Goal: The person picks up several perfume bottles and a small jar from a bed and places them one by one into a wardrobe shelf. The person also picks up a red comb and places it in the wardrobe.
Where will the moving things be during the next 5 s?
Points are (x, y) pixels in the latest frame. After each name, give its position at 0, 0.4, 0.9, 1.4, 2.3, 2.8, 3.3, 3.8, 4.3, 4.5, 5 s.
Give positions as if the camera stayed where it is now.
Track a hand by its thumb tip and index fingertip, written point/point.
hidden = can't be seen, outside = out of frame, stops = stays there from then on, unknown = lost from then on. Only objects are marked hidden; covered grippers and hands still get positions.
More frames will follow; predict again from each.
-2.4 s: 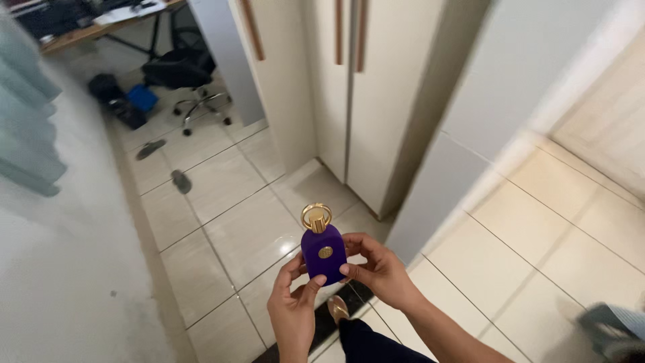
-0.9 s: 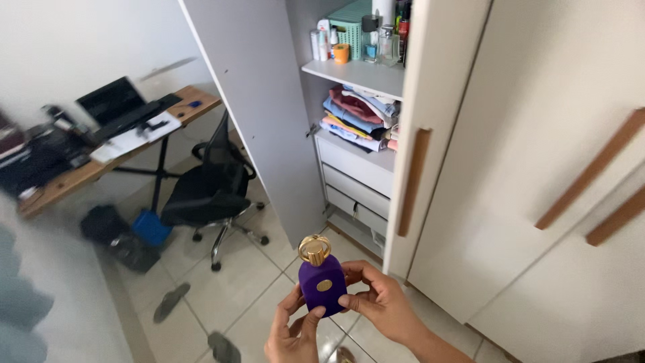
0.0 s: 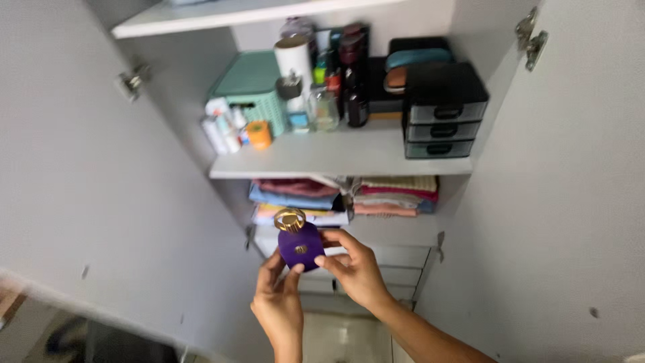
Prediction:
purple perfume bottle with gold cap: (299, 243) (282, 137) (285, 116) (284, 111) (289, 115) hidden hidden hidden hidden hidden hidden
left hand: (297, 266)/(281, 249) (281, 155)/(272, 143) (283, 134)/(277, 122) (282, 130)/(277, 118) (354, 221)/(360, 210) outside outside outside unknown
right hand: (318, 260)/(319, 237) (298, 156)/(303, 138) (300, 136)/(307, 121) (300, 132)/(308, 122) (360, 246)/(369, 223) outside outside unknown

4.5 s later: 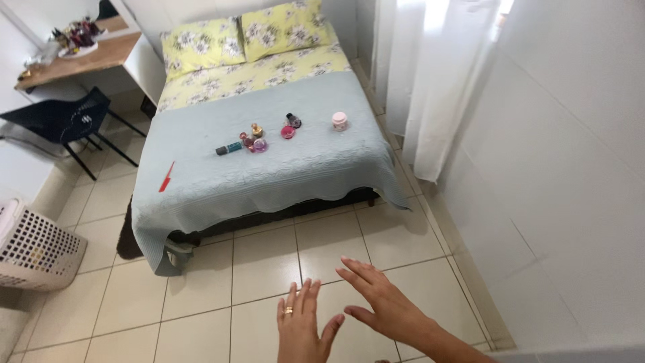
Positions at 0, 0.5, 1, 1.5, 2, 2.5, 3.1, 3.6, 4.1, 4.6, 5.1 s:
teal spray bottle with grey cap: (229, 148) (229, 148) (229, 148) (229, 148) (232, 150) (198, 154) (166, 221) outside outside outside hidden
left hand: (341, 315)/(315, 281) (263, 205)/(245, 190) (222, 150)/(209, 141) (218, 126)/(207, 119) (204, 128)/(196, 130) (190, 141)/(180, 143) (216, 228)/(206, 244) (292, 331)/outside outside outside unknown
right hand: (345, 313)/(336, 269) (262, 197)/(257, 173) (222, 151)/(219, 135) (226, 139)/(223, 130) (237, 148)/(236, 147) (204, 157)/(202, 154) (181, 215)/(165, 222) (281, 339)/outside outside unknown

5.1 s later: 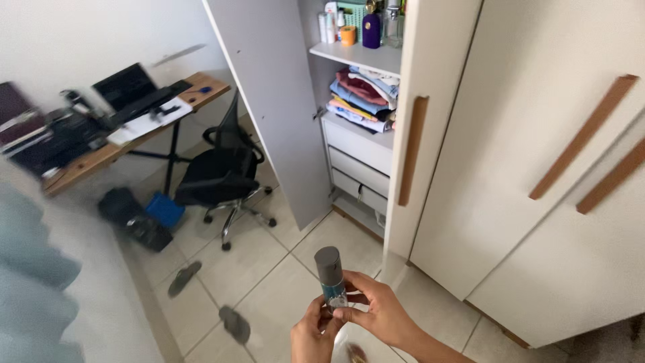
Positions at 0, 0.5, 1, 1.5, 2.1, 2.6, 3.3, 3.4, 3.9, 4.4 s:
teal spray bottle with grey cap: (333, 282) (314, 154) (347, 102) (392, 31) (406, 27) (408, 25) hidden hidden hidden hidden
left hand: (341, 316)/(328, 292) (319, 185)/(311, 172) (343, 128)/(343, 117) (350, 73)/(355, 67) (346, 71)/(351, 67) (349, 77)/(354, 73) (376, 174)/(387, 171) (374, 202)/(386, 203) (362, 326)/(394, 336) outside
right hand: (333, 314)/(331, 273) (310, 168)/(317, 151) (337, 111)/(350, 102) (381, 46)/(396, 37) (396, 42)/(410, 34) (394, 44)/(410, 35) (356, 137)/(373, 131) (355, 162)/(373, 158) (338, 327)/(369, 354) outside

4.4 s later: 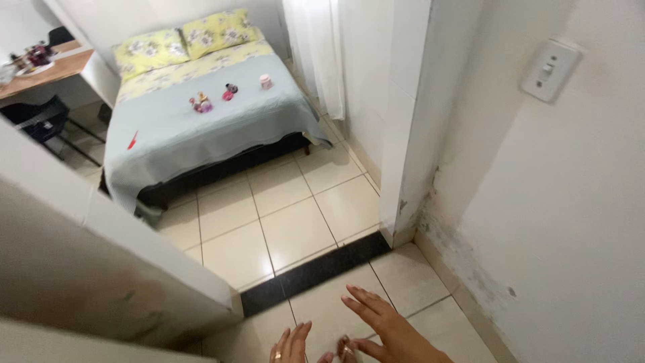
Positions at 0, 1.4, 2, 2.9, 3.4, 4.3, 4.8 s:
dark pink perfume bottle with black cap: (232, 88) (232, 88) (232, 88) (232, 88) (232, 89) (166, 54) (177, 65)
left hand: (329, 351)/(306, 324) (242, 84)/(231, 80) (223, 59)/(218, 58) (228, 79)/(225, 83) (231, 91)/(233, 95) (172, 55)/(166, 59) (193, 62)/(182, 71)
right hand: (350, 347)/(341, 298) (240, 77)/(240, 64) (222, 57)/(224, 48) (227, 74)/(228, 70) (231, 89)/(234, 86) (172, 53)/(166, 54) (185, 60)/(170, 70)

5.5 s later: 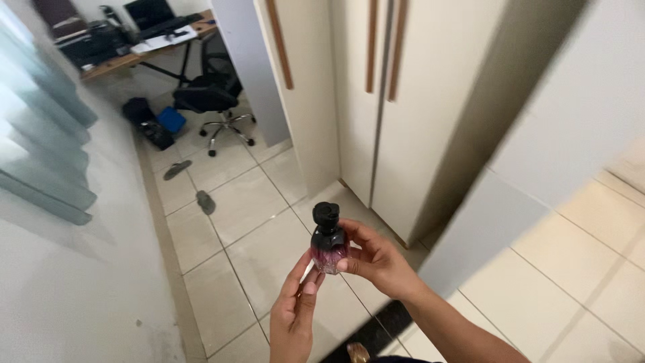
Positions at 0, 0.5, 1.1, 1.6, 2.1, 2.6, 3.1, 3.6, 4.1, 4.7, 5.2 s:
dark pink perfume bottle with black cap: (329, 241) (254, 144) (210, 75) (225, 36) (252, 11) outside outside outside stops
left hand: (309, 280)/(309, 251) (242, 170)/(243, 155) (201, 98)/(207, 91) (216, 53)/(221, 47) (242, 22)/(250, 19) outside outside outside outside outside (265, 1)/outside
right hand: (338, 264)/(333, 222) (260, 159)/(262, 133) (200, 76)/(210, 62) (215, 34)/(226, 22) (239, 9)/outside outside outside outside outside outside (261, 7)/outside

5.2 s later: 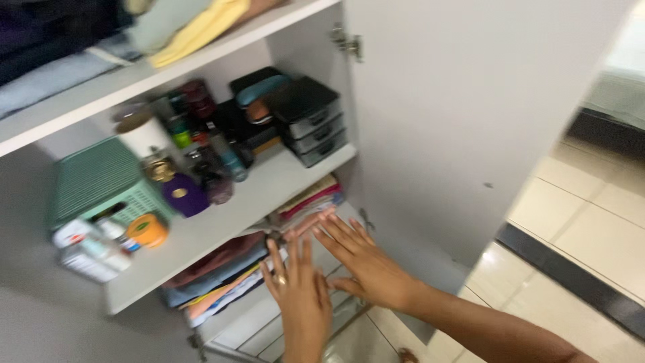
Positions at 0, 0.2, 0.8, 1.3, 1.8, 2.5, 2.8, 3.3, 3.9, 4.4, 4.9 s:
left hand: (319, 271)/(305, 236) (396, 300)/(391, 256) outside outside outside outside outside outside outside outside outside
right hand: (328, 286)/(317, 231) (411, 311)/(404, 247) outside outside outside outside outside outside outside outside outside

